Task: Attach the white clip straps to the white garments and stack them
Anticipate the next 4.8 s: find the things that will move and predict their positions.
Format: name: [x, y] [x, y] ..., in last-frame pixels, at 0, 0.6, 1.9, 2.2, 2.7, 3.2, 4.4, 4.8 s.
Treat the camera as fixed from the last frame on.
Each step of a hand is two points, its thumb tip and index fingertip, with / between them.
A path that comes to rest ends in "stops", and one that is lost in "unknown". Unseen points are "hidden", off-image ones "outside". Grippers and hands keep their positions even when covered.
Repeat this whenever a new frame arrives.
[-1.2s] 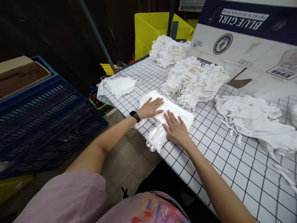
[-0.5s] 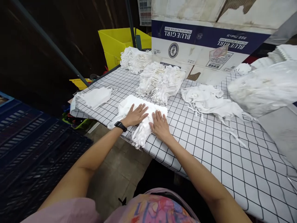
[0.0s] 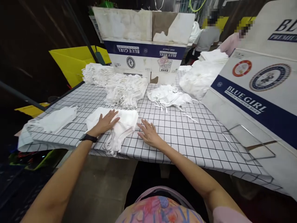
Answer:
white camisole top with straps: hidden [171, 98] [170, 129] [172, 130] [186, 135] [186, 137] [196, 139] [197, 141]
left hand: [119, 119]/[119, 112] [172, 109]/[173, 106] [175, 150]/[178, 152] [175, 151]/[178, 152] [172, 140]/[172, 142] [180, 129]/[183, 126] [196, 150]/[193, 147] [196, 156]/[191, 153]
right hand: [139, 133]/[137, 124] [189, 124]/[186, 122] [171, 126]/[170, 121] [179, 124]/[179, 125] [211, 137]/[211, 139] [215, 138]/[212, 140] stops

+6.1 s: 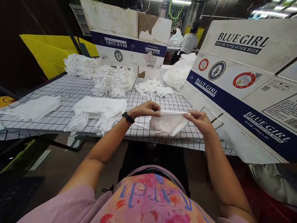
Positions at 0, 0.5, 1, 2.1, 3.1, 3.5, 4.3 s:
white camisole top with straps: [168, 122] [170, 115] [164, 102] [159, 103] [157, 115] [161, 118] [164, 118]
left hand: [163, 117]/[157, 116] [158, 98]/[152, 100] [151, 82]/[147, 85] [135, 89]/[133, 87] [140, 129]/[146, 130] [140, 133]/[145, 133] [155, 133]/[157, 135]
right hand: [183, 115]/[183, 116] [190, 105]/[190, 109] [190, 97]/[191, 100] [185, 99]/[185, 100] [173, 116]/[172, 114] [183, 120]/[183, 120] [182, 118]/[183, 115]

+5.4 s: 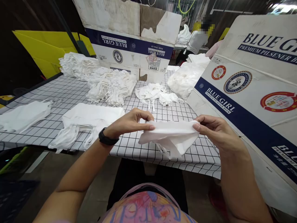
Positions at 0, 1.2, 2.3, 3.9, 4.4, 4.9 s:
white camisole top with straps: [171, 135] [160, 109] [159, 87] [181, 134] [216, 173] [173, 174]
left hand: [156, 129]/[151, 129] [126, 92]/[128, 92] [117, 60]/[124, 59] [113, 88]/[110, 87] [76, 109]/[68, 111] [103, 136]/[106, 133]
right hand: [191, 126]/[191, 127] [192, 112]/[196, 114] [200, 91]/[205, 99] unknown

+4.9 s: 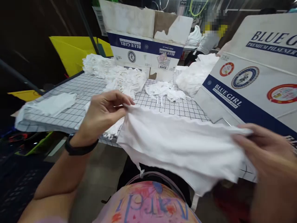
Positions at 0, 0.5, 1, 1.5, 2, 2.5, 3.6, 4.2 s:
white camisole top with straps: [181, 144] [163, 123] [163, 122] [163, 122] [163, 122] stops
left hand: [129, 109]/[133, 105] [145, 110]/[148, 108] [179, 127]/[182, 122] [183, 134]/[187, 128] [184, 136]/[188, 128] [184, 136]/[188, 128] [168, 122]/[169, 121] [171, 128]/[172, 127]
right hand: [231, 135]/[232, 129] [181, 114]/[182, 115] [191, 124]/[191, 123] [179, 149]/[179, 153] [178, 159]/[176, 168] [193, 188]/[188, 190] [190, 151]/[187, 149] [177, 131]/[177, 133]

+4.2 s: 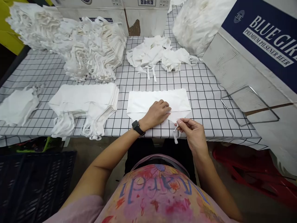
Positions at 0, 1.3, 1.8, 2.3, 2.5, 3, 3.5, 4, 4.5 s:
left hand: [169, 113]/[169, 111] [173, 109]/[172, 113] [174, 109]/[172, 113] [174, 109]/[171, 113] [174, 109]/[172, 113] [176, 109]/[171, 115] [173, 108]/[170, 115] [173, 108]/[172, 113] [176, 112]/[179, 102]
right hand: [177, 120]/[176, 121] [177, 109]/[177, 113] [177, 109]/[177, 113] [177, 109]/[177, 112] [177, 109]/[177, 113] [174, 111]/[176, 114] [173, 112]/[175, 115] [177, 113]/[176, 113] [186, 112]/[183, 104]

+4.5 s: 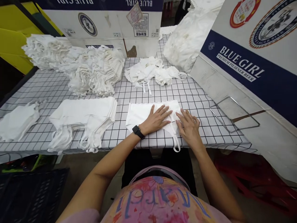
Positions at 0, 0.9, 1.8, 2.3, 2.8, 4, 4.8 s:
white camisole top with straps: [154, 116] [156, 115] [156, 117] [154, 122] [150, 123] [153, 118] [156, 116]
left hand: [170, 122]/[172, 112] [146, 118]/[145, 107] [140, 141]/[143, 135] [133, 139]/[143, 134] [136, 145]/[141, 134] [145, 149]/[148, 150] [147, 122]/[149, 121]
right hand: [179, 121]/[176, 114] [177, 111]/[179, 103] [136, 159]/[138, 162] [150, 190]/[148, 186] [144, 178]/[138, 166] [145, 138]/[143, 140] [150, 128]/[150, 132]

